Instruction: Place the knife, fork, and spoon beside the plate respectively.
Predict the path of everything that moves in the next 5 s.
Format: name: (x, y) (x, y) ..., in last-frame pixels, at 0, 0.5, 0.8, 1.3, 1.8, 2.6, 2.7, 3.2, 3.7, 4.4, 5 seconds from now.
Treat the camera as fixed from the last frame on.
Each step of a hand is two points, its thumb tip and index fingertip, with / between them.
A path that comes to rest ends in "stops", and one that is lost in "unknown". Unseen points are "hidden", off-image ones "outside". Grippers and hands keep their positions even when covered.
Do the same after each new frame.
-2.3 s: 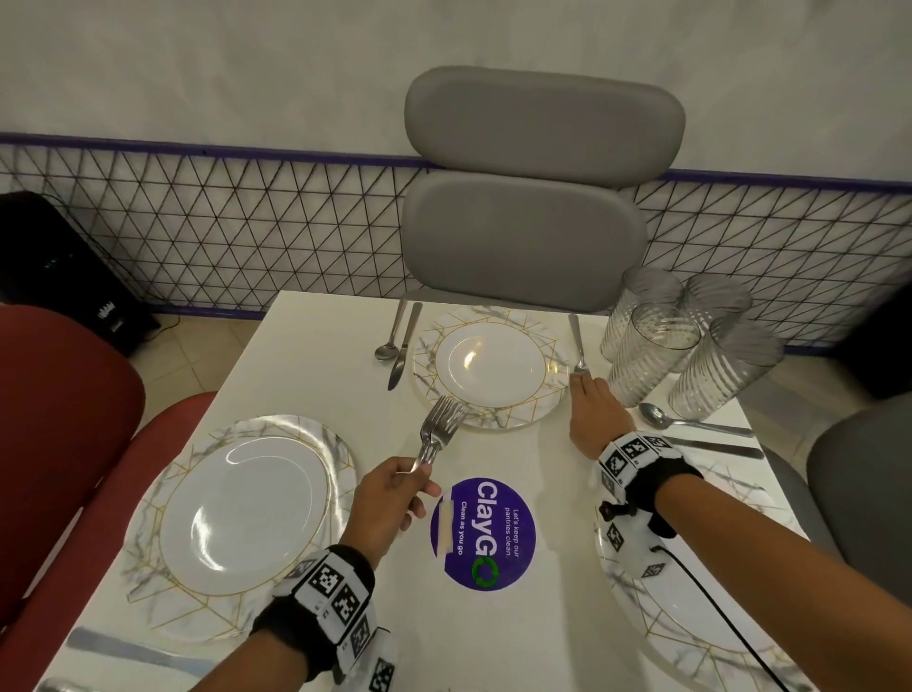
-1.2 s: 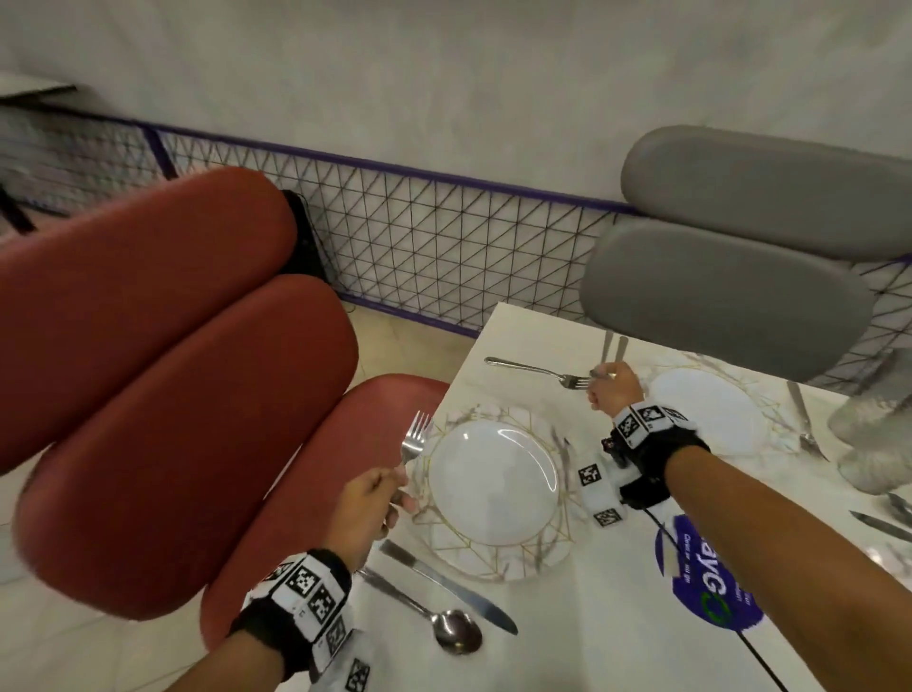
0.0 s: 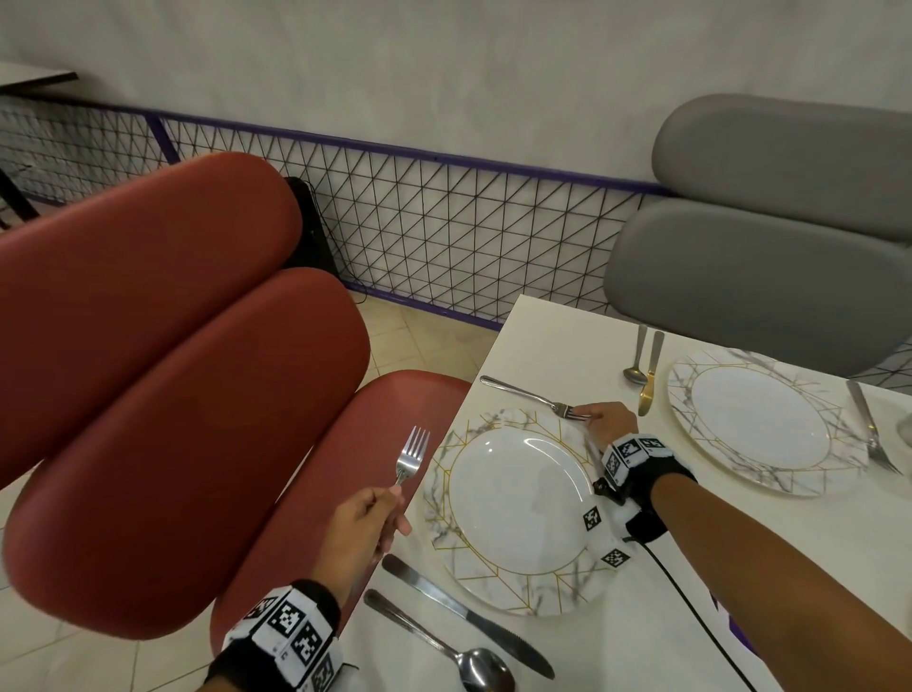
silver fork: (402, 477) (405, 476) (404, 478) (449, 494) (539, 662) outside outside outside outside outside (559, 678)
left hand: (396, 488)/(402, 509) (400, 488)/(407, 507) (397, 490)/(405, 509) (442, 515)/(451, 523) (562, 661)/(542, 675) outside outside outside outside outside outside
right hand: (596, 421)/(579, 413) (593, 418)/(577, 412) (595, 416)/(578, 409) (583, 434)/(572, 415) (593, 578)/(612, 583) outside outside outside outside outside outside

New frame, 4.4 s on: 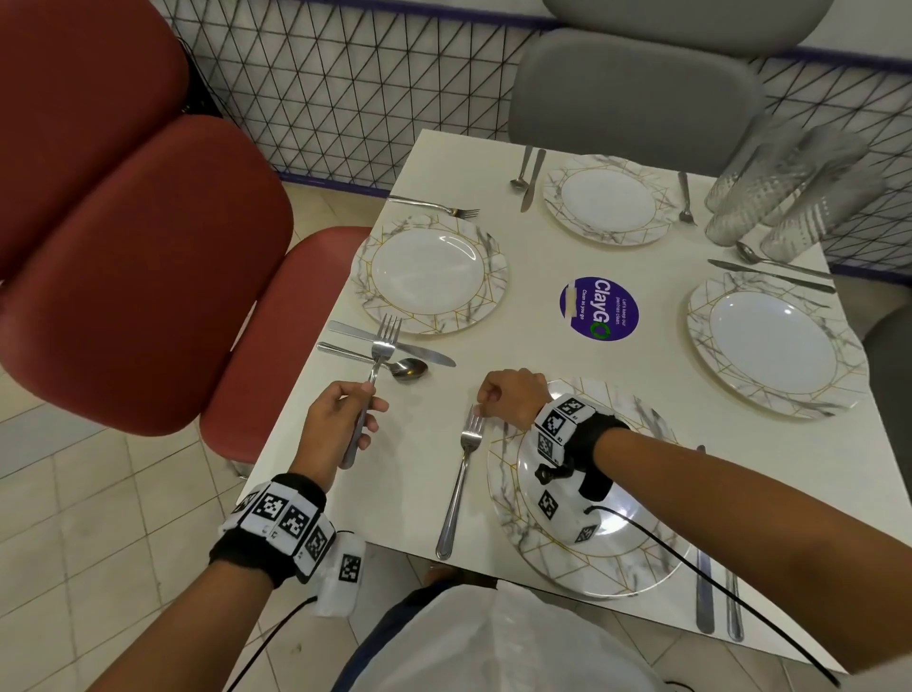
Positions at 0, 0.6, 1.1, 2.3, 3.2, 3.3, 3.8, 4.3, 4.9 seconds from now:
silver fork: (460, 479) (467, 455) stops
silver fork: (372, 382) (447, 340) (646, 349) (775, 434) (797, 436) (797, 437) (797, 438) (799, 445) (799, 445)
left hand: (369, 385)/(374, 390) (451, 345)/(451, 341) (633, 313)/(620, 303) (734, 415)/(737, 429) (757, 425)/(761, 440) (755, 425)/(759, 439) (754, 427)/(754, 441) (684, 351)/(682, 366) (661, 237)/(661, 189)
right hand: (475, 406)/(482, 398) (480, 350)/(482, 360) (679, 382)/(678, 387) (851, 439)/(876, 456) (906, 458)/(889, 459) (909, 459)/(891, 459) (907, 463)/(888, 462) outside (867, 262)/(885, 231)

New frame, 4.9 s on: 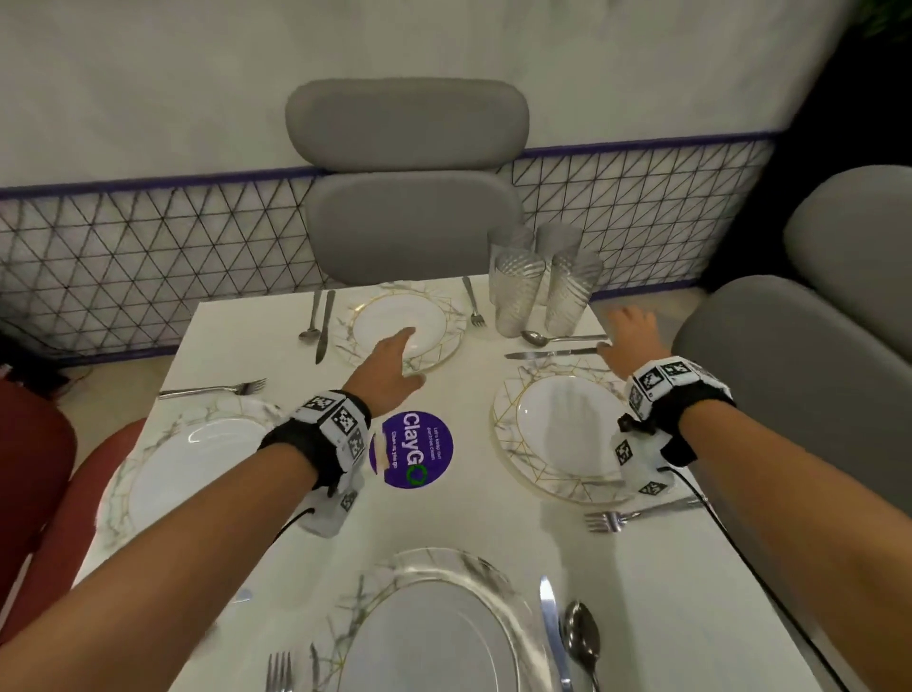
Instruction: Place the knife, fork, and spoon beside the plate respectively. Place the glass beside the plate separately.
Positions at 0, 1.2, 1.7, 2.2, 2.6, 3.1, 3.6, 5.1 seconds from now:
clear ribbed glass: (517, 294) (491, 273) (326, 443) (313, 494) (306, 499) stops
clear ribbed glass: (571, 294) (560, 273) (404, 346) (328, 386) stops
clear ribbed glass: (507, 254) (507, 254) (507, 254) (507, 254) (507, 254) (507, 254) (505, 261) (460, 362)
clear ribbed glass: (556, 250) (556, 250) (556, 250) (556, 250) (556, 250) (556, 250) (562, 265) (486, 466)
left hand: (423, 378)/(412, 330) (482, 285)/(477, 287) (309, 456)/(314, 456) (290, 519)/(299, 508) (339, 367)/(332, 365) (502, 259)/(515, 222) (490, 260)/(494, 248) (200, 569)/(190, 489)
right hand: (604, 342)/(607, 310) (572, 285)/(567, 284) (424, 351)/(422, 352) (349, 390)/(343, 387) (458, 350)/(433, 313) (589, 278)/(566, 233) (585, 282)/(571, 271) (520, 512)/(521, 429)

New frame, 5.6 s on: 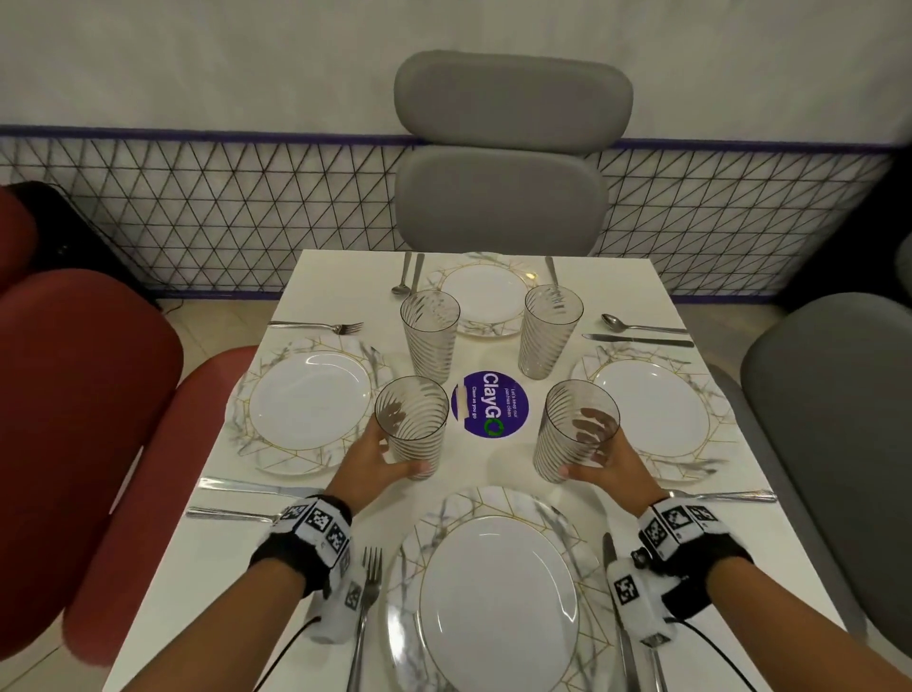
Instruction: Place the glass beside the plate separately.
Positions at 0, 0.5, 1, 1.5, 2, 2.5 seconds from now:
left hand: (439, 467)/(404, 408) (432, 467)/(396, 406) (376, 470)/(350, 397) (416, 370)/(390, 314) (433, 348)/(419, 311) (435, 344)/(418, 310)
right hand: (560, 476)/(578, 415) (569, 482)/(580, 416) (623, 464)/(622, 404) (577, 376)/(587, 324) (550, 353)/(560, 315) (559, 359)/(566, 319)

